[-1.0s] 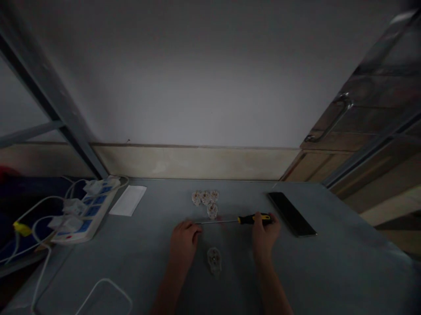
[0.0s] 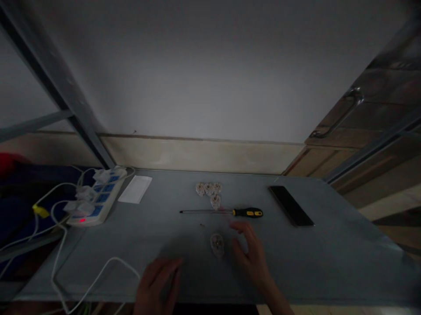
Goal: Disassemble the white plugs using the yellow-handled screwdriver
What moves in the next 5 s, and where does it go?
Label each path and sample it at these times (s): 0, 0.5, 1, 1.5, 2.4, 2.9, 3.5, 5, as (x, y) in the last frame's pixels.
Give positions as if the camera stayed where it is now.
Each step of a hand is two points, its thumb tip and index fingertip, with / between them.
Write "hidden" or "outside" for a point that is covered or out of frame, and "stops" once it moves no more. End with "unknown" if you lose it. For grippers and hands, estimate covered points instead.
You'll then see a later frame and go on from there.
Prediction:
clear plug cover: (218, 242) (217, 240) (216, 238) (213, 235) (220, 236) (227, 239) (219, 218) (207, 227)
left hand: (178, 268)/(184, 257) (210, 263)/(208, 228) (211, 260)/(209, 232) (212, 259)/(211, 228) (213, 253)/(213, 231) (219, 267)/(212, 234) (203, 221)/(207, 224) (208, 236)/(207, 218)
right hand: (238, 238)/(231, 229) (216, 246)/(219, 229) (213, 239)/(216, 234) (209, 239)/(213, 233) (210, 238)/(215, 238) (225, 230)/(222, 225) (218, 217)/(218, 213) (218, 220)/(218, 224)

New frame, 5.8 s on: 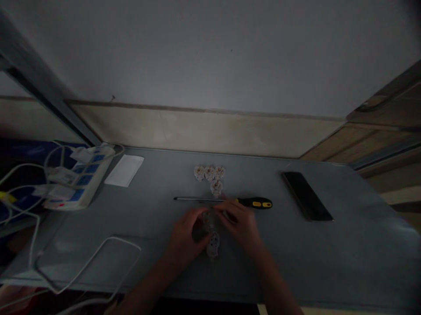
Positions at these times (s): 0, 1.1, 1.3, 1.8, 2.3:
clear plug cover: (209, 220) (207, 223) (201, 214) (207, 220) (204, 217)
left hand: (207, 231)/(208, 210) (207, 233)/(208, 211) (202, 223)/(200, 204) (208, 230)/(210, 208) (203, 225)/(205, 205)
right hand: (218, 210)/(214, 210) (223, 210)/(215, 213) (225, 210)/(221, 211) (214, 219)/(211, 219) (225, 215)/(223, 215)

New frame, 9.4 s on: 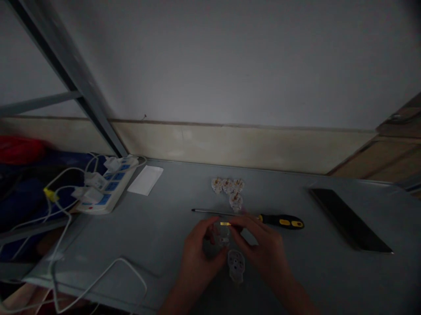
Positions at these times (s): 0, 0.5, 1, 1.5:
right hand: (234, 224)/(230, 224) (233, 228)/(227, 226) (245, 228)/(241, 231) (242, 227)/(238, 230)

